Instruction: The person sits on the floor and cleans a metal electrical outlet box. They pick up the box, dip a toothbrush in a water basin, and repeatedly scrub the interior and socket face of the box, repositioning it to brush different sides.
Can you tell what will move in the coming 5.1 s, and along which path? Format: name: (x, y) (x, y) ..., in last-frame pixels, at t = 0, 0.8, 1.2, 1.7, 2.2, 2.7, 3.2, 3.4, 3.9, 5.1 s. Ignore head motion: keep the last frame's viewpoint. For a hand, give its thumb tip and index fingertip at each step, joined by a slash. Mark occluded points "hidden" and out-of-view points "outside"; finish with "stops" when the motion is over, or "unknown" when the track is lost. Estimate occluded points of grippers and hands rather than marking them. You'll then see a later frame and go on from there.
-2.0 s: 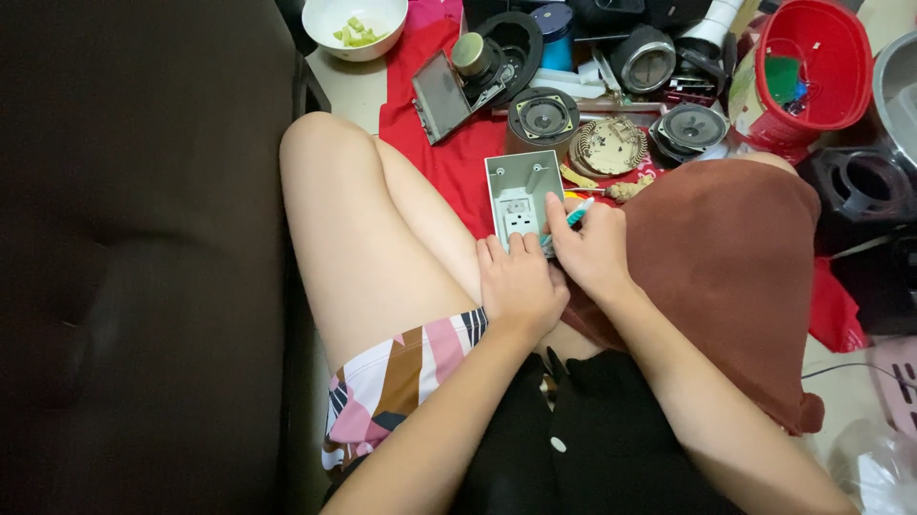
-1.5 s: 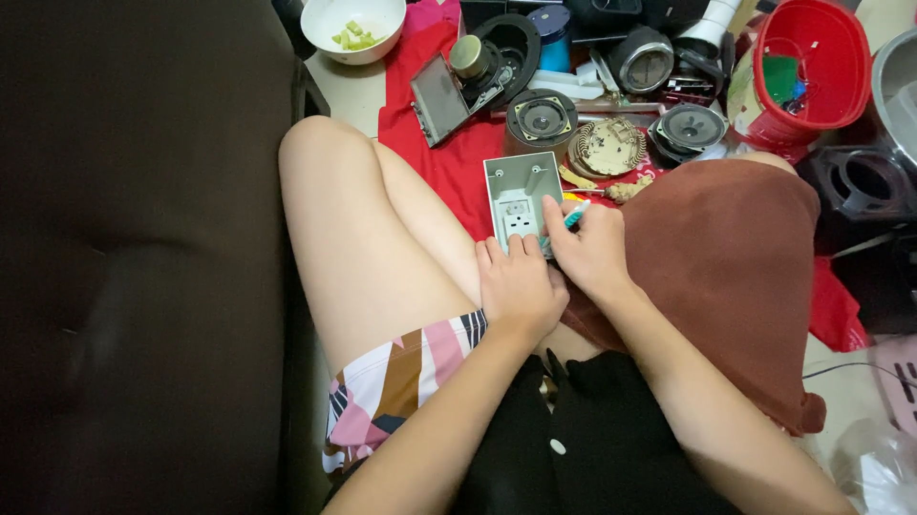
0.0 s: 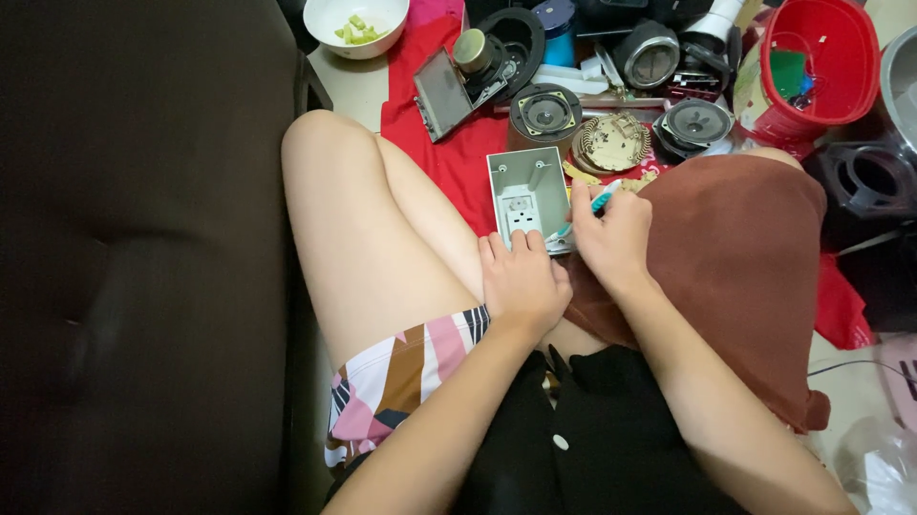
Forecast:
teal and white toothbrush: (585, 213) (587, 205) (581, 209) (584, 208) (599, 194) (602, 180) (587, 187) (577, 186) (565, 197) (552, 207)
right hand: (579, 187)/(572, 217) (566, 199)/(560, 219) (561, 199)/(559, 222) (565, 201)/(565, 212) (612, 165)/(605, 167) (616, 155)/(611, 159) (570, 182)/(567, 184) (574, 183)/(560, 183) (565, 199)/(572, 188) (544, 209)/(537, 198)

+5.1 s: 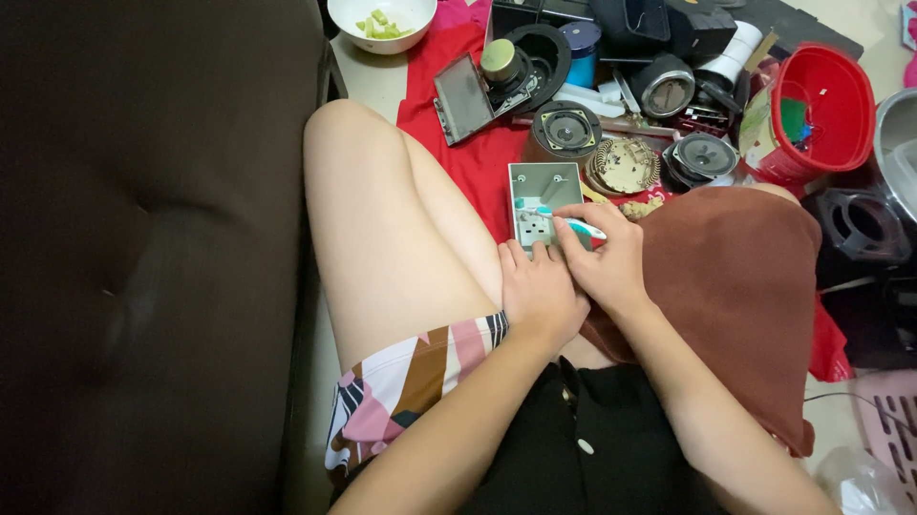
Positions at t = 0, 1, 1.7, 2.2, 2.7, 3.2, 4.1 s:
teal and white toothbrush: (567, 222) (566, 212) (575, 210) (581, 207) (585, 214) stops
right hand: (559, 223)/(554, 212) (564, 213)/(562, 202) (570, 212)/(570, 201) (579, 208)/(579, 199) (588, 211)/(587, 207) (582, 210)/(584, 208) (594, 204)/(593, 212)

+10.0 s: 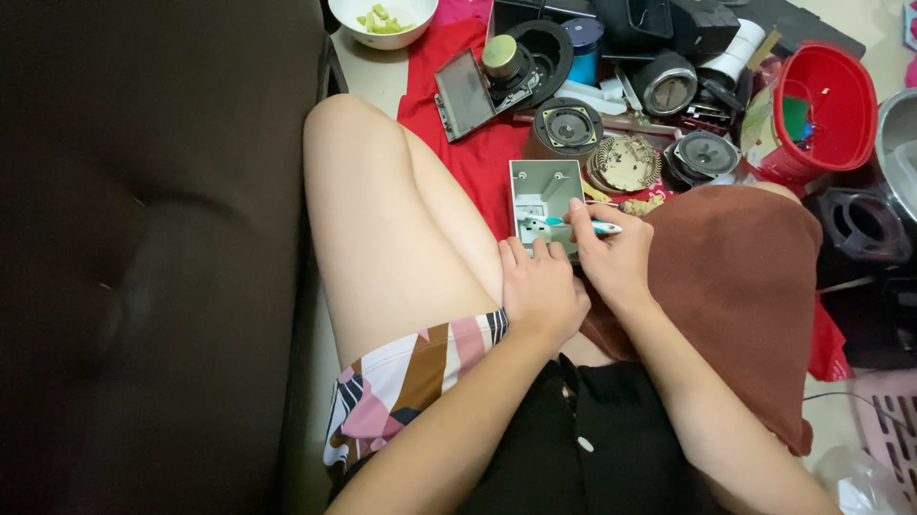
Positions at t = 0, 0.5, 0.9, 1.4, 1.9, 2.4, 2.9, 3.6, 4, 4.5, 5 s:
teal and white toothbrush: (569, 223) (568, 223) (577, 226) stops
right hand: (572, 202)/(565, 226) (570, 204)/(565, 230) (581, 201)/(570, 223) (587, 200)/(575, 228) (581, 198)/(572, 224) (582, 197)/(572, 222) (585, 196)/(573, 218) stops

